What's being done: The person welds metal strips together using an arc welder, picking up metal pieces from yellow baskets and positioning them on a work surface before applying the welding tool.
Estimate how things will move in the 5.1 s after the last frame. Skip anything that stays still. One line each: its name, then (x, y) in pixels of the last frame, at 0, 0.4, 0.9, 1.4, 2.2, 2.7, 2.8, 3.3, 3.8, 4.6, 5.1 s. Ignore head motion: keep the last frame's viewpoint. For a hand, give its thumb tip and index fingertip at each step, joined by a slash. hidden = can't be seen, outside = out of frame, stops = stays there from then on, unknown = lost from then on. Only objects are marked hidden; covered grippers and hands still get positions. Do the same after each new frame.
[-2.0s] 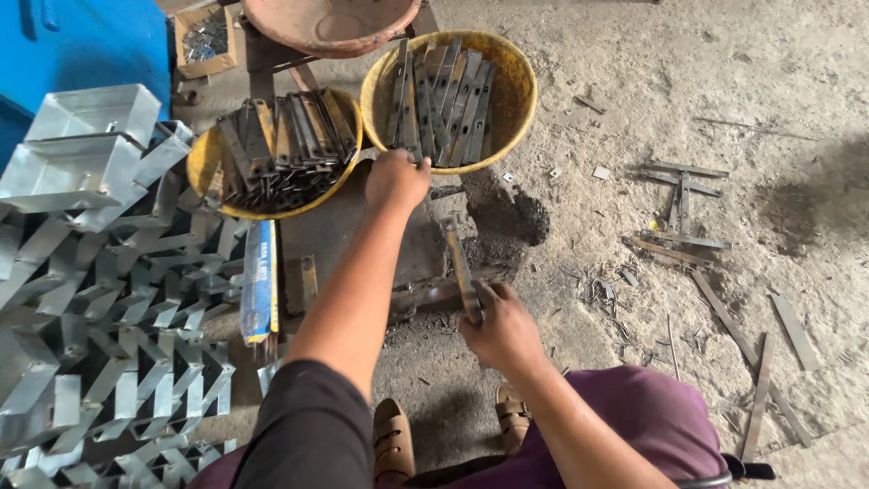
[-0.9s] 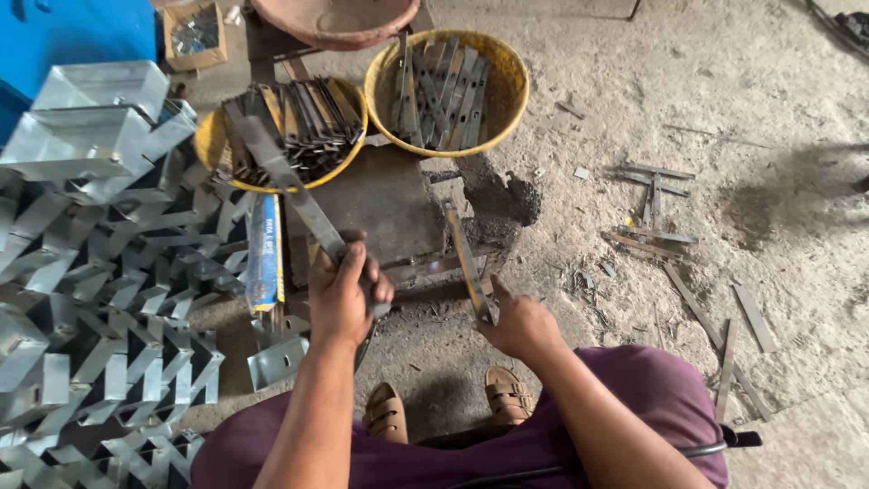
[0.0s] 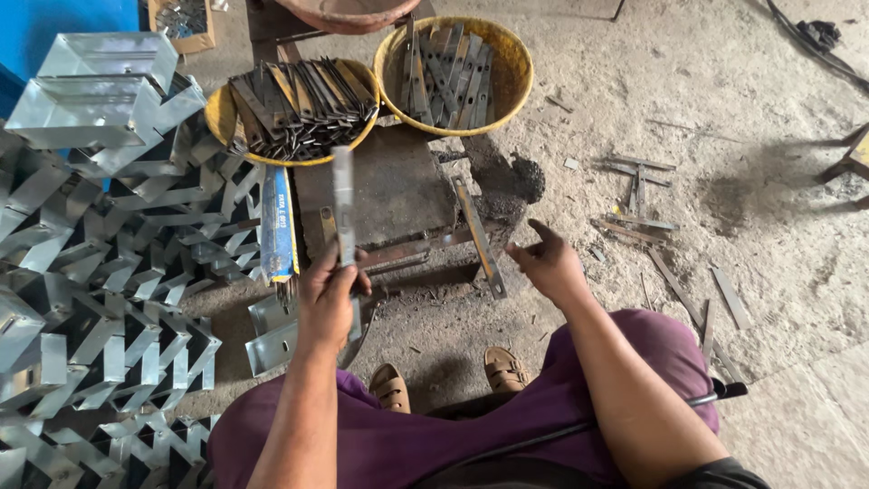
dark grey flat metal strip: (345, 217) (458, 278) (399, 256) (408, 256) stops
black welding electrode holder with cable: (728, 390) (728, 390) (728, 390) (728, 390) (728, 390) (728, 390) (728, 390) (728, 390) (704, 366) (730, 275) (623, 304)
left hand: (350, 265)/(351, 237) (443, 306)/(445, 277) (409, 261)/(414, 244) (415, 264)/(421, 245) (389, 274)/(388, 236) (355, 271)/(364, 231) (360, 275)/(363, 232) (363, 278)/(362, 232) (403, 297)/(396, 253) (423, 300)/(409, 254) (421, 293)/(407, 249)
right hand: (504, 251)/(530, 223) (501, 249)/(491, 235) (524, 232)/(521, 221) (520, 236)/(519, 223) (514, 228)/(508, 211) (474, 240)/(444, 217) (476, 238)/(445, 220) (463, 251)/(454, 207) (677, 351)/(725, 343) (713, 252)/(713, 248) (576, 328)/(620, 273)

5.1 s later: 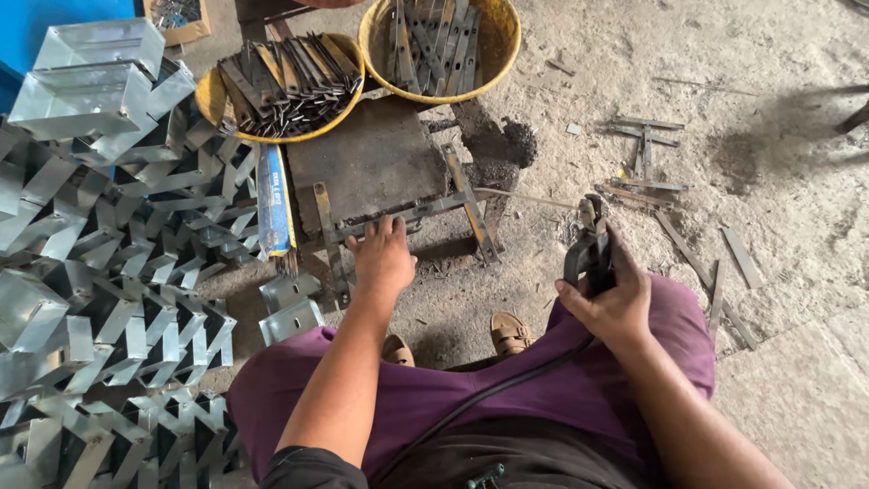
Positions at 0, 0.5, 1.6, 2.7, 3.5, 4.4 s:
black welding electrode holder with cable: (591, 247) (584, 242) (584, 239) (584, 232) (584, 233) (577, 229)
right hand: (559, 283)/(604, 225) (551, 278)/(599, 220) (551, 276)/(595, 217) (555, 272)/(583, 223) (557, 269)/(577, 228) (557, 266)/(576, 230)

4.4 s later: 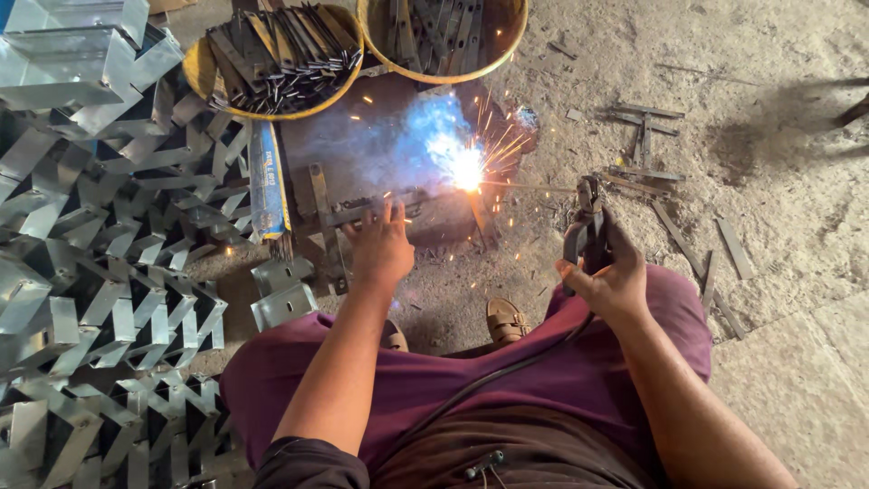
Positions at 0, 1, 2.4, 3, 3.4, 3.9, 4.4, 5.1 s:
black welding electrode holder with cable: (588, 227) (300, 342) (281, 330) (276, 322) (275, 322) (282, 318) (283, 311) (555, 200)
left hand: (409, 246)/(396, 201) (403, 241)/(398, 202) (422, 217)/(401, 191) (419, 219)/(397, 192) (417, 222)/(397, 194) (410, 228)/(393, 195) (404, 232)/(388, 198) (407, 224)/(403, 208)
right hand: (560, 263)/(579, 227) (331, 369)/(282, 333) (314, 359)/(271, 329) (310, 353)/(262, 317) (304, 351)/(261, 304) (312, 347)/(276, 309) (311, 342)/(268, 290) (539, 203)/(553, 176)

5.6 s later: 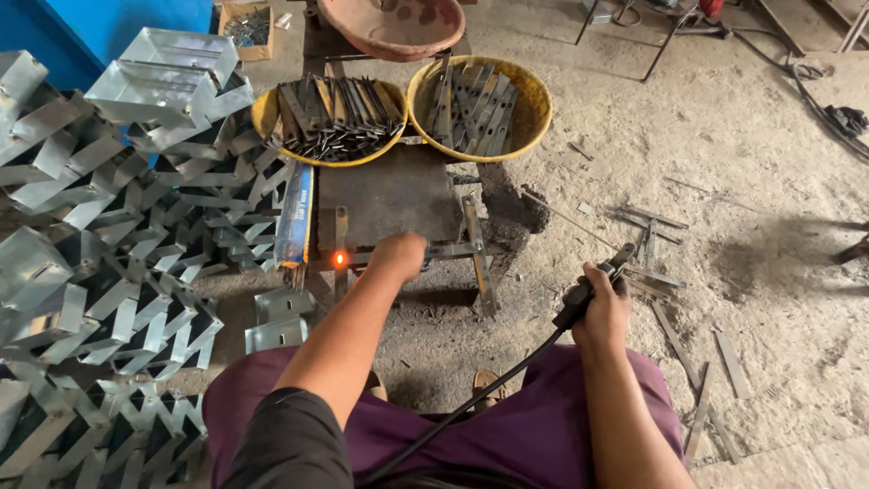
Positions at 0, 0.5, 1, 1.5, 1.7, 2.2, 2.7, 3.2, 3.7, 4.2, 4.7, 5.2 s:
rust-streaked flat metal strip: (478, 254) (351, 162) (344, 159) (345, 159) (347, 156) (349, 156) (355, 157) (355, 156) (348, 118) (426, 249) stops
yellow-stained flat metal strip: (341, 261) (424, 248) (430, 246) (427, 246) (426, 243) (425, 244) (425, 246) (423, 246) (371, 216) (314, 185) (348, 161) (359, 152)
dark grey flat metal strip: (409, 254) (389, 200) (384, 193) (385, 191) (385, 189) (386, 188) (388, 188) (389, 188) (383, 194) (375, 208) (389, 198) (392, 189)
black welding electrode holder with cable: (595, 285) (541, 274) (511, 278) (511, 274) (512, 273) (511, 276) (512, 278) (512, 276) (570, 268) (533, 274) (510, 277) (511, 273)
left hand: (408, 264)/(415, 257) (398, 205)/(399, 196) (399, 208)/(399, 200) (398, 205)/(398, 200) (399, 205)/(399, 199) (401, 204)/(401, 196) (406, 203)/(404, 198) (407, 202)/(404, 196) (400, 210)/(399, 202) (404, 223)/(401, 223) (417, 218)/(413, 219) (417, 217)/(420, 214)
right hand: (590, 267)/(597, 270) (516, 288)/(535, 265) (490, 303)/(519, 255) (493, 295)/(519, 251) (491, 297)/(516, 255) (491, 297)/(516, 252) (491, 298)/(517, 253) (492, 297)/(517, 251) (556, 258)/(564, 258) (510, 290)/(540, 255) (493, 298)/(520, 255) (496, 296)/(515, 251)

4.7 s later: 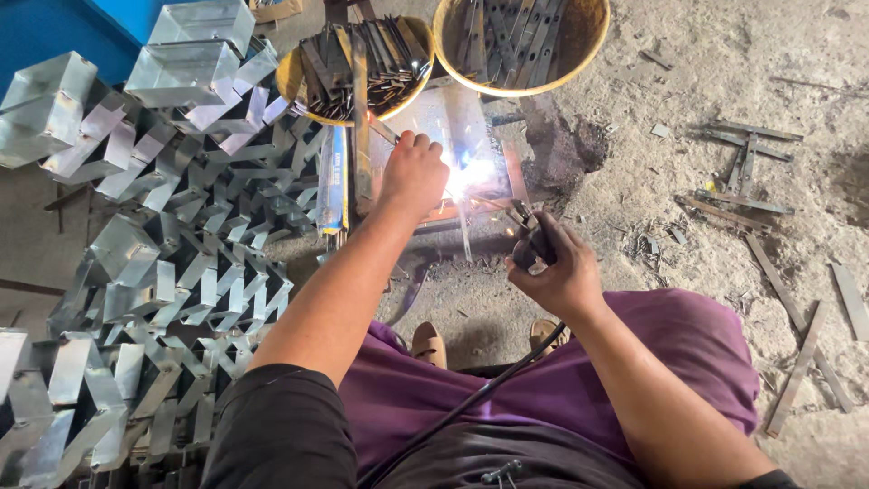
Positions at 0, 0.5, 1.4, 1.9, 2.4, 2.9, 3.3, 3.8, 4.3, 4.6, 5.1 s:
rust-streaked flat metal strip: (460, 201) (460, 198) (460, 199) (459, 199) (453, 194) (486, 250) (832, 268) stops
yellow-stained flat metal strip: (361, 120) (375, 107) (375, 111) (372, 106) (348, 109) (322, 190) (739, 199) stops
dark grey flat metal strip: (410, 153) (416, 142) (416, 144) (414, 139) (399, 146) (401, 209) (783, 237) stops
black welding electrode holder with cable: (531, 238) (529, 233) (534, 230) (536, 229) (638, 218) (804, 395) (775, 440) (780, 413) stops
left hand: (432, 176)/(429, 177) (435, 174)/(439, 169) (438, 169)/(440, 166) (435, 171)/(437, 168) (433, 162)/(433, 159) (451, 236)/(461, 217) (712, 146)/(730, 114) (490, 259)/(487, 244) (470, 263)/(468, 252) (475, 271)/(476, 253) (481, 259)/(484, 240)
right hand: (511, 262)/(541, 212) (513, 260)/(533, 209) (514, 258)/(543, 210) (512, 253)/(530, 214) (604, 206)/(633, 196) (831, 383)/(771, 371) (785, 417)/(739, 425) (850, 348)/(843, 358) (494, 206)/(502, 198) (398, 174)/(409, 163) (360, 100)/(353, 78)

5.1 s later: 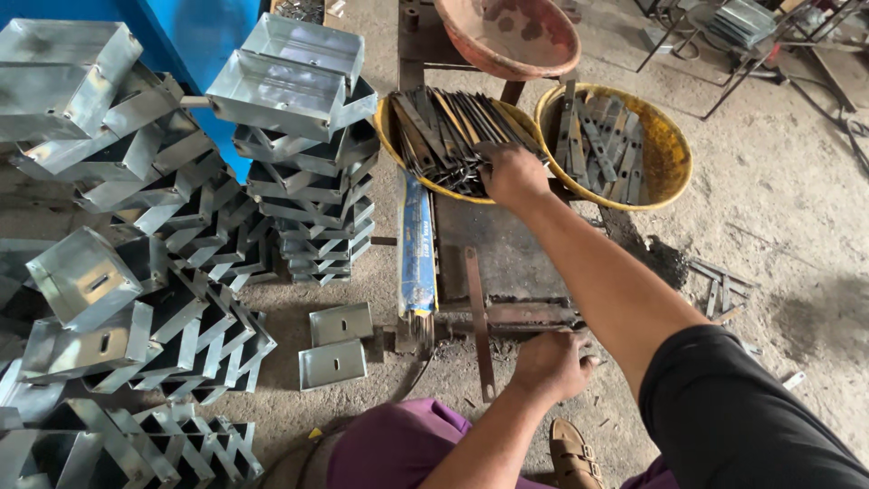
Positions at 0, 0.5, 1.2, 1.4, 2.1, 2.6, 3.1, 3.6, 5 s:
dark metal strip with yellow end: hidden hidden (488, 184) (526, 264) (504, 310) (454, 302) (458, 298) (458, 307) (455, 301)
light grey flat metal strip: hidden hidden (494, 189) (532, 270) (545, 347) (622, 326) (593, 310) (612, 308) (616, 300)
left hand: (596, 361)/(587, 339) (597, 360)/(593, 334) (571, 305)/(575, 305) (523, 296)/(546, 295) (517, 343)/(500, 338) (466, 334)/(443, 310) (468, 330)/(451, 304) (472, 317)/(438, 294) (468, 326)/(450, 297)
right hand: (480, 169)/(477, 146) (475, 163)/(460, 140) (517, 229)/(519, 219) (574, 348)/(577, 339) (575, 403)/(556, 375) (606, 388)/(576, 376) (589, 371)/(580, 339) (604, 349)/(600, 322) (614, 331)/(621, 312)

